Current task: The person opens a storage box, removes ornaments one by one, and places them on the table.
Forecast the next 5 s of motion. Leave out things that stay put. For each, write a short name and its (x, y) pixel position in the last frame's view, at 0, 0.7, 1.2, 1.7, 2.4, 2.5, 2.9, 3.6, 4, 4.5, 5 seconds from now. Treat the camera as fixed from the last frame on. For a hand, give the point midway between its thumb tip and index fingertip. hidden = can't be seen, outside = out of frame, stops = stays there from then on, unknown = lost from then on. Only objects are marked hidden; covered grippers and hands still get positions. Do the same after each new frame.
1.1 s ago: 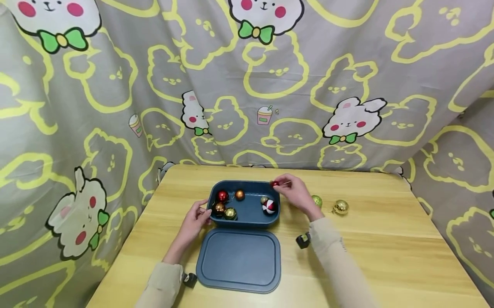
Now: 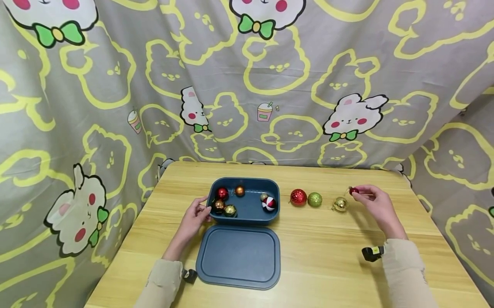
small dark red ornament: (352, 191) (353, 203) stops
right hand: (356, 192) (355, 204) (352, 204) (357, 202) (335, 182) (318, 180) (273, 183) (254, 190) (253, 195) stops

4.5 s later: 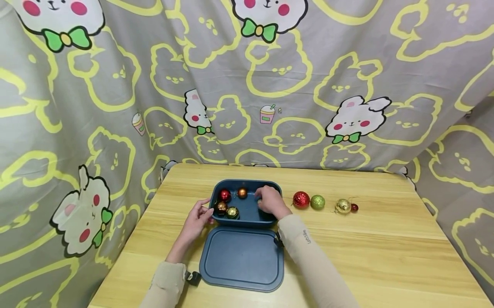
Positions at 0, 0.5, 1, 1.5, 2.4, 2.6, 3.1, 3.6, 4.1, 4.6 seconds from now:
small pale gold ornament: hidden (257, 201) (257, 195) (267, 191) (302, 188) (315, 187) (352, 192) (365, 201) (363, 206) (362, 207)
right hand: (257, 202) (255, 201) (255, 196) (266, 191) (302, 187) (316, 186) (352, 189) (366, 199) (365, 204) (364, 205)

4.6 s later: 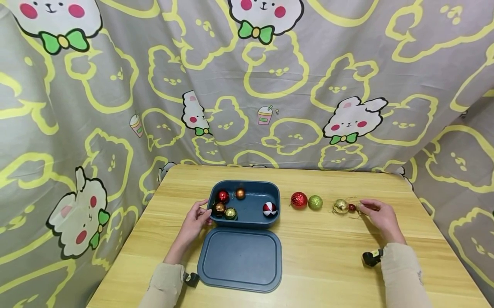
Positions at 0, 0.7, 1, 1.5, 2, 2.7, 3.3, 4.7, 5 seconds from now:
right hand: (362, 205) (364, 203) (364, 196) (346, 186) (309, 179) (262, 184) (241, 196) (227, 216) (227, 217)

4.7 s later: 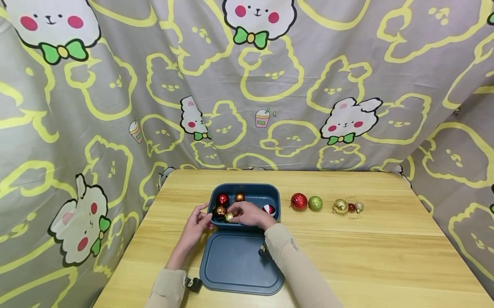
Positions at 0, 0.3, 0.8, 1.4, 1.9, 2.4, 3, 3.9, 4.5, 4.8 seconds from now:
shiny gold ornament: (230, 217) (229, 217) (231, 213) (235, 207) (247, 199) (265, 195) (279, 196) (295, 200) (302, 211) (303, 219)
right hand: (227, 219) (227, 220) (228, 215) (232, 208) (245, 199) (264, 194) (278, 195) (295, 198) (303, 210) (304, 217)

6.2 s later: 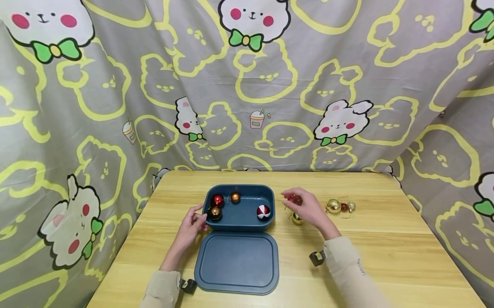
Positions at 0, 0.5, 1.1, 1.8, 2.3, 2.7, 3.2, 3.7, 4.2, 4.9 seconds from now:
shiny bronze ornament: (216, 212) (216, 212) (216, 212) (216, 216) (221, 209) (231, 205) (253, 204) (293, 203) (311, 204) (314, 216)
right hand: (283, 201) (231, 206) (213, 213) (212, 216) (219, 210) (230, 206) (253, 205) (293, 203) (311, 206) (315, 216)

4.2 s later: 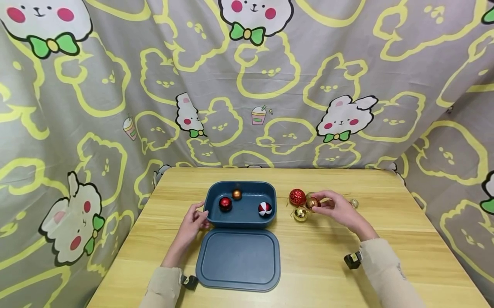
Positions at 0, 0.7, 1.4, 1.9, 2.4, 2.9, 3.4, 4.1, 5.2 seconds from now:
shiny bronze ornament: (313, 203) (316, 215) (315, 215) (323, 214) stops
shiny red ornament: (225, 204) (225, 204) (225, 204) (225, 204) (225, 204) (225, 204) (225, 204) (225, 204) (217, 213)
right hand: (313, 204) (317, 214) (317, 213) (323, 205) (334, 189) (310, 186) (267, 194) (235, 195) (214, 211)

